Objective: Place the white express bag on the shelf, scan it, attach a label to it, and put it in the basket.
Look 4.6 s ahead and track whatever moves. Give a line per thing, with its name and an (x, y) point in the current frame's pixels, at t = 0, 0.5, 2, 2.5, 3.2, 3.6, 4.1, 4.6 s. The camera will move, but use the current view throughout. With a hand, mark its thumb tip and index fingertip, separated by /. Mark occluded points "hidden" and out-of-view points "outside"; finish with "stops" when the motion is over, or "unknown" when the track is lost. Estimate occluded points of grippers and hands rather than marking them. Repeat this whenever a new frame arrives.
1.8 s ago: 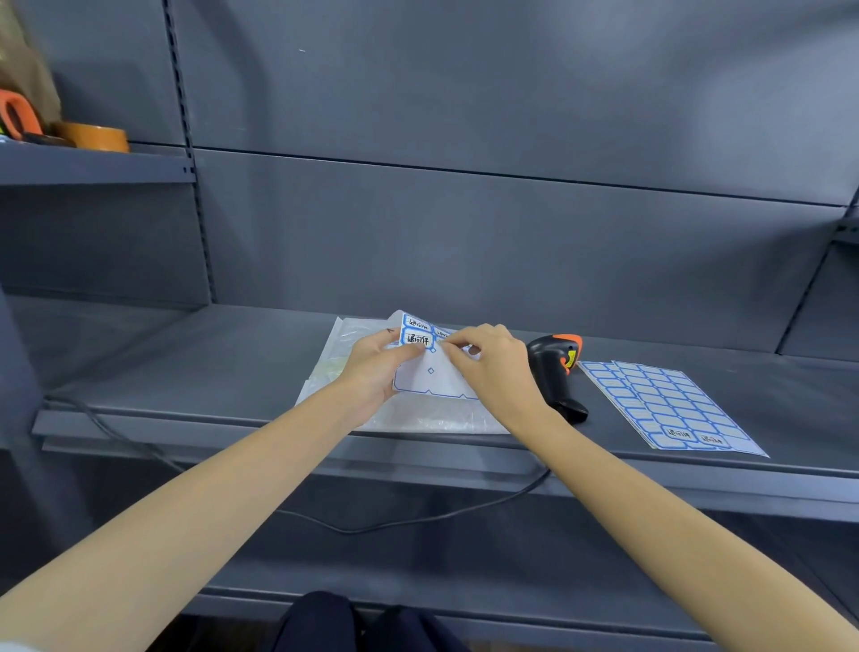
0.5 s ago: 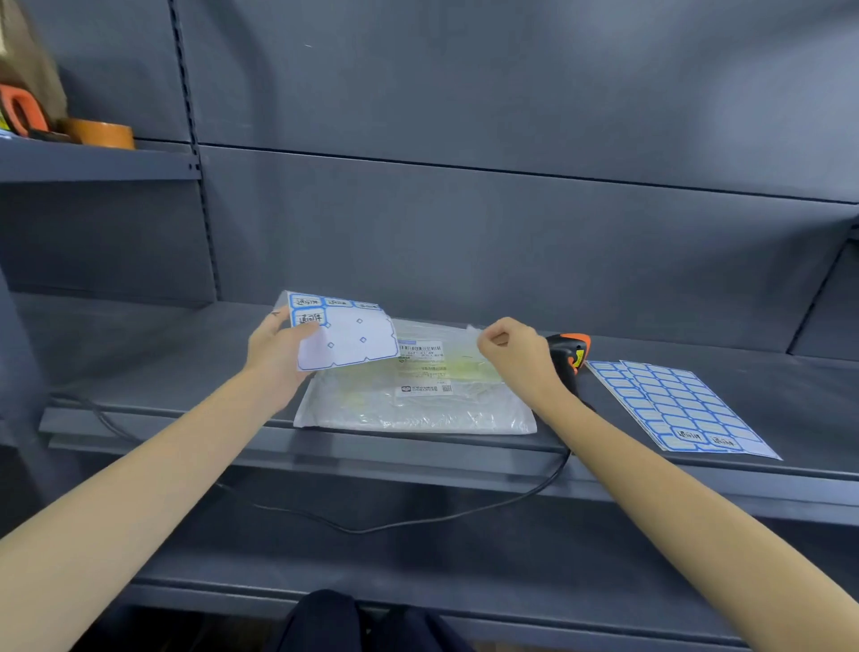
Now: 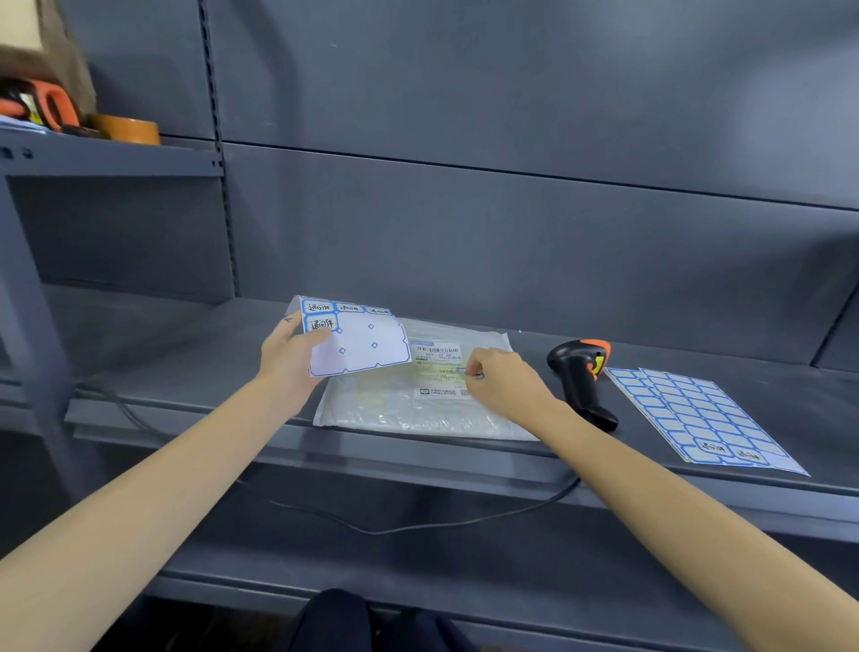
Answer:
wide white express bag: (429, 383) (429, 383) (441, 381) (426, 364) (636, 363) outside outside outside
partly used sheet of blue labels: (354, 336) (368, 331) (679, 417) (699, 419) stops
small blue-bordered label: (475, 374) (469, 374) (475, 371) (462, 369) (689, 369) outside outside outside
left hand: (331, 336)/(326, 315) (349, 321)/(346, 300) (381, 378)/(342, 363) (357, 342)/(343, 324) (534, 340)/(515, 314) (732, 420)/(713, 387) outside outside
right hand: (476, 371)/(471, 375) (489, 310)/(478, 330) (684, 383)/(704, 377) (621, 371)/(642, 345) (844, 429)/outside outside outside outside

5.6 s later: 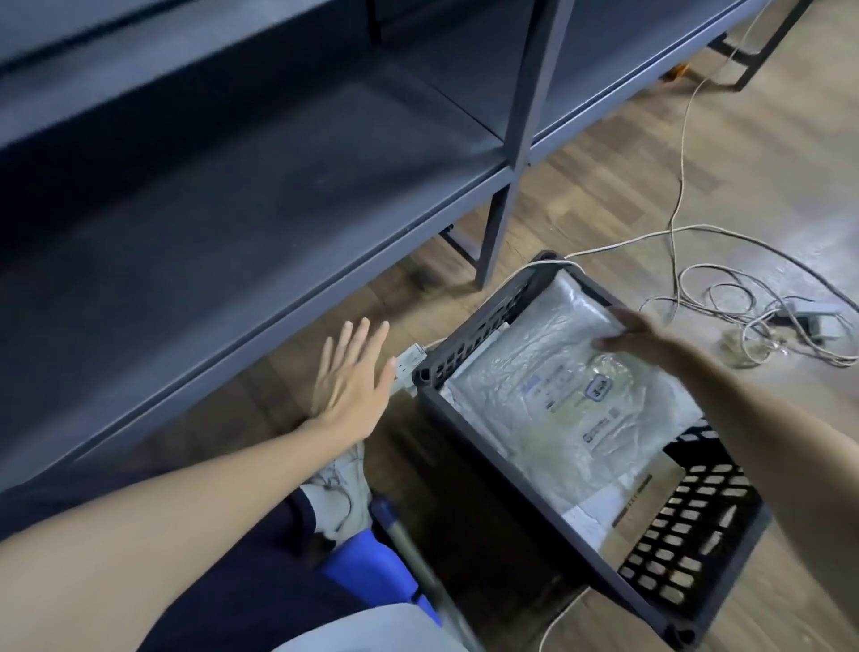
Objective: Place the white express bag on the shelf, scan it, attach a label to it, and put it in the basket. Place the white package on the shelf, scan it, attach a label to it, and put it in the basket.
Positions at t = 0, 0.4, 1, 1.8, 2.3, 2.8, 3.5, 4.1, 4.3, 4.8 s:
wide white express bag: (566, 393) (537, 399) (525, 407) (525, 407) hidden hidden hidden hidden hidden hidden
small blue-bordered label: (597, 387) hidden hidden (537, 586) hidden hidden hidden hidden hidden hidden
left hand: (390, 352)/(382, 315) (396, 367)/(389, 327) (378, 358)/(374, 313) outside unknown
right hand: (601, 352)/(594, 325) (565, 349)/(570, 326) (547, 348)/(566, 331) outside unknown

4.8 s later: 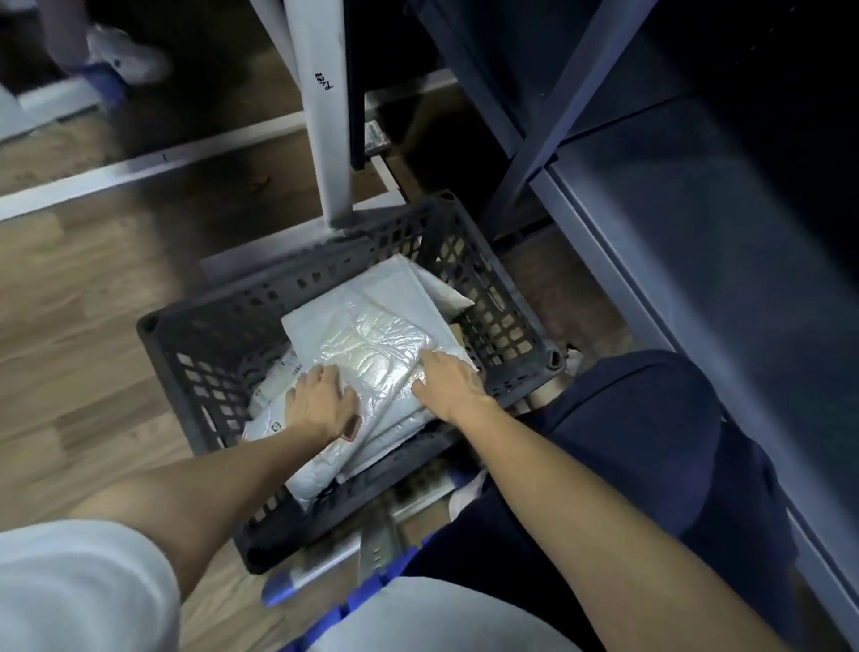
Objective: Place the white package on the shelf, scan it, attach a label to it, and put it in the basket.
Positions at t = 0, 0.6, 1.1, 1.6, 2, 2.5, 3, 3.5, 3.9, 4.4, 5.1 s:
narrow white package with red sticker: (352, 390) (350, 395) (358, 384) (410, 281) (669, 4) hidden hidden hidden hidden hidden hidden
left hand: (346, 387)/(338, 387) (330, 364)/(309, 360) (341, 351)/(330, 344) (353, 232)/(354, 243) outside unknown
right hand: (419, 377)/(424, 359) (421, 382)/(429, 360) (436, 373)/(441, 355) (528, 247)/(541, 187) outside unknown

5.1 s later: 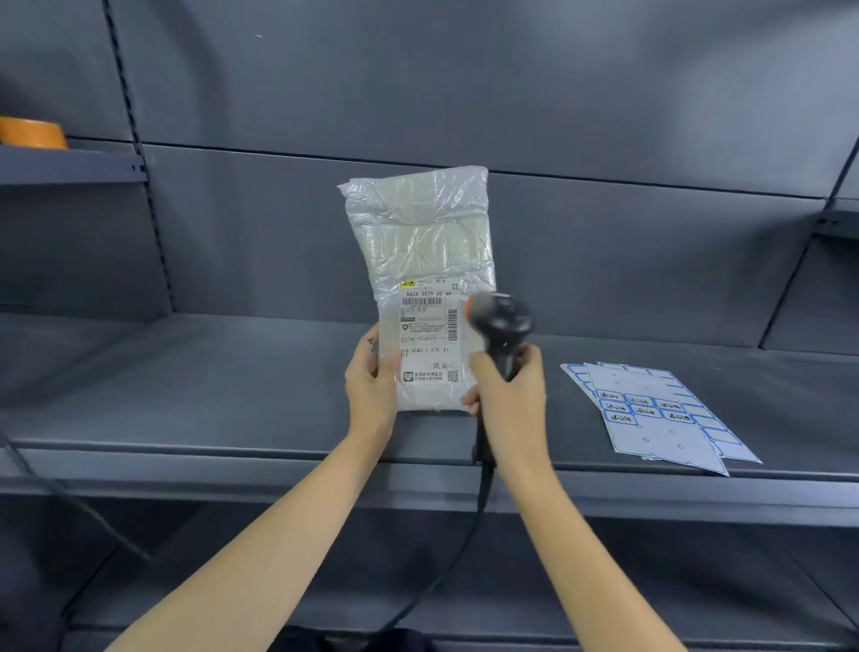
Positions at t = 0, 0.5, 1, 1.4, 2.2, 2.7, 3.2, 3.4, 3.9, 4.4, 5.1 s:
narrow white package with red sticker: (427, 288) (436, 279) (443, 278) (431, 299) (426, 389) (415, 434) stops
partly used sheet of blue labels: (651, 417) (651, 417) (651, 417) (651, 417) (651, 417) (658, 417) (666, 390) (602, 316) (437, 369) (418, 378) (419, 364)
black and orange barcode scanner: (498, 347) (458, 366) (473, 365) (535, 336) (530, 364) (532, 372) stops
small blue-bordered label: (620, 418) (620, 418) (620, 418) (620, 418) (620, 418) (620, 418) (635, 416) (573, 359) (412, 374) (412, 379) (417, 367)
left hand: (394, 356)/(393, 325) (398, 348)/(402, 318) (400, 348)/(401, 319) (393, 340)/(383, 313) (373, 398)/(400, 380) (378, 365)/(395, 356) (399, 361)/(410, 351) (418, 342)/(415, 341) (403, 353)/(408, 351) (400, 358)/(407, 358) (397, 354)/(406, 349)
right hand: (474, 359)/(489, 355) (429, 388)/(443, 380) (441, 382)/(455, 373) (513, 320)/(526, 324) (509, 370)/(530, 376) (651, 417)/(683, 413) (677, 377)/(694, 369) (608, 306)/(618, 302) (455, 331)/(471, 305) (406, 385)/(404, 379) (418, 367)/(419, 374)

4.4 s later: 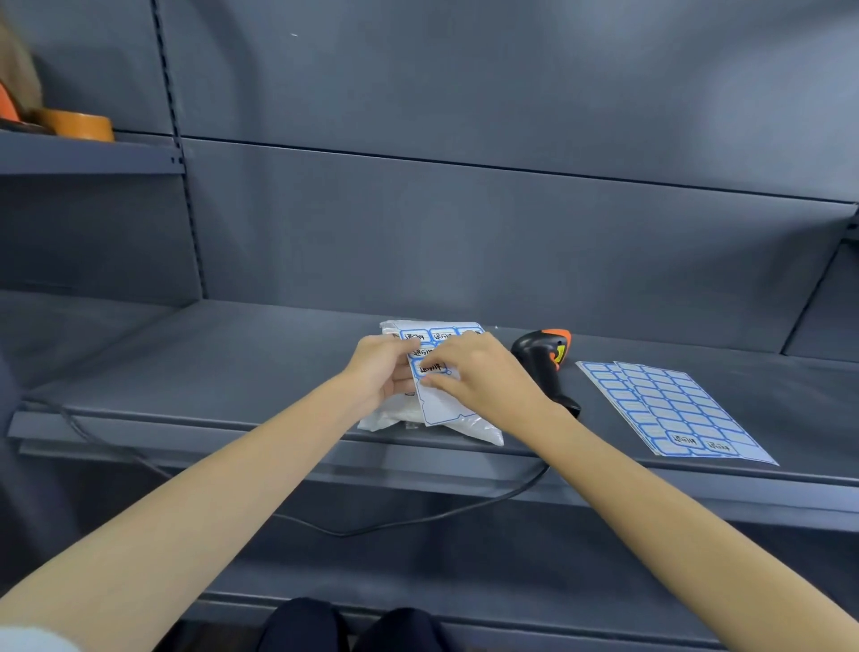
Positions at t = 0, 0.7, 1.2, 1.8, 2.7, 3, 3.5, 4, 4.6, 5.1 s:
narrow white package with red sticker: (429, 417) (429, 417) (429, 417) (429, 417) (429, 417) (443, 383) (439, 367) (540, 334) outside outside
partly used sheet of blue labels: (438, 366) (438, 353) (413, 344) (341, 349) (504, 296) (660, 362) (666, 410) stops
small blue-bordered label: (431, 367) (436, 355) (461, 324) (455, 376) (460, 386) (460, 386) (451, 373) (541, 342) outside outside
left hand: (419, 347)/(426, 348) (417, 343)/(425, 339) (379, 333)/(388, 330) (307, 339)/(313, 333) (413, 319)/(386, 317) (418, 373)/(384, 372) (404, 358)/(395, 344) (479, 329)/(471, 310) outside/(858, 488) outside
right hand: (425, 372)/(423, 367) (437, 356)/(438, 363) (472, 329)/(469, 334) (456, 383)/(450, 385) (525, 285)/(519, 288) (671, 362)/(682, 375) (679, 398)/(701, 380) (714, 401)/(736, 375) outside outside

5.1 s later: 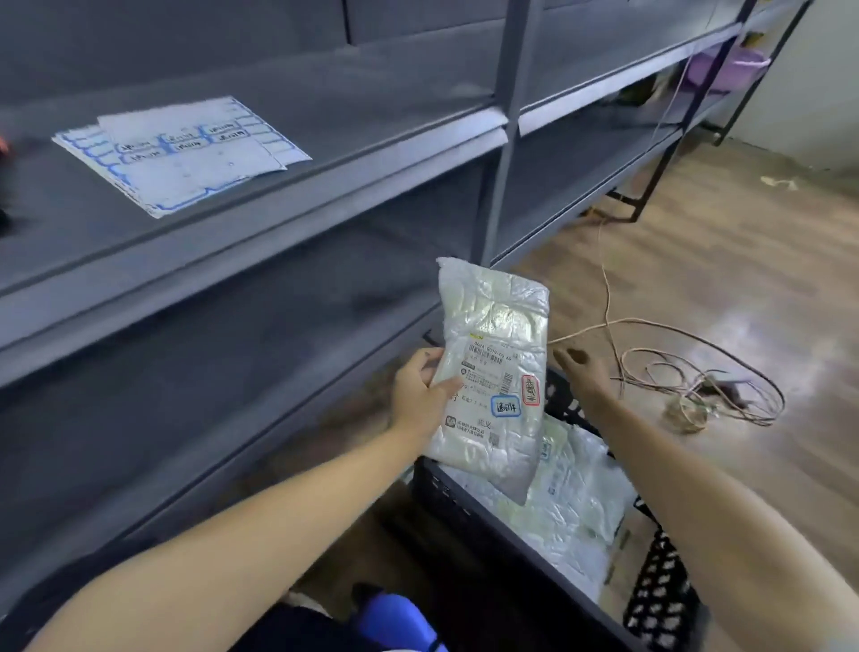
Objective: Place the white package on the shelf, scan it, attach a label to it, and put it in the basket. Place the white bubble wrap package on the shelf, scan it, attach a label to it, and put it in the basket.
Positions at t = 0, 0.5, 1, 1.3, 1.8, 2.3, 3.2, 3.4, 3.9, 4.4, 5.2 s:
narrow white package with red sticker: (491, 376) (488, 418) (527, 461) (503, 435) (496, 439) (489, 437) hidden hidden hidden hidden hidden
small blue-bordered label: (506, 406) (506, 435) (538, 475) (502, 449) (497, 458) (493, 456) hidden hidden hidden hidden hidden
left hand: (459, 382)/(455, 360) (462, 421)/(457, 411) (398, 434)/(397, 411) (395, 437)/(391, 418) (395, 429)/(394, 402) (422, 369)/(420, 334) outside outside unknown
right hand: (550, 349)/(555, 357) (498, 403)/(486, 406) (542, 455)/(543, 464) (520, 432)/(522, 428) (502, 453)/(514, 449) (503, 337)/(511, 331) outside outside unknown

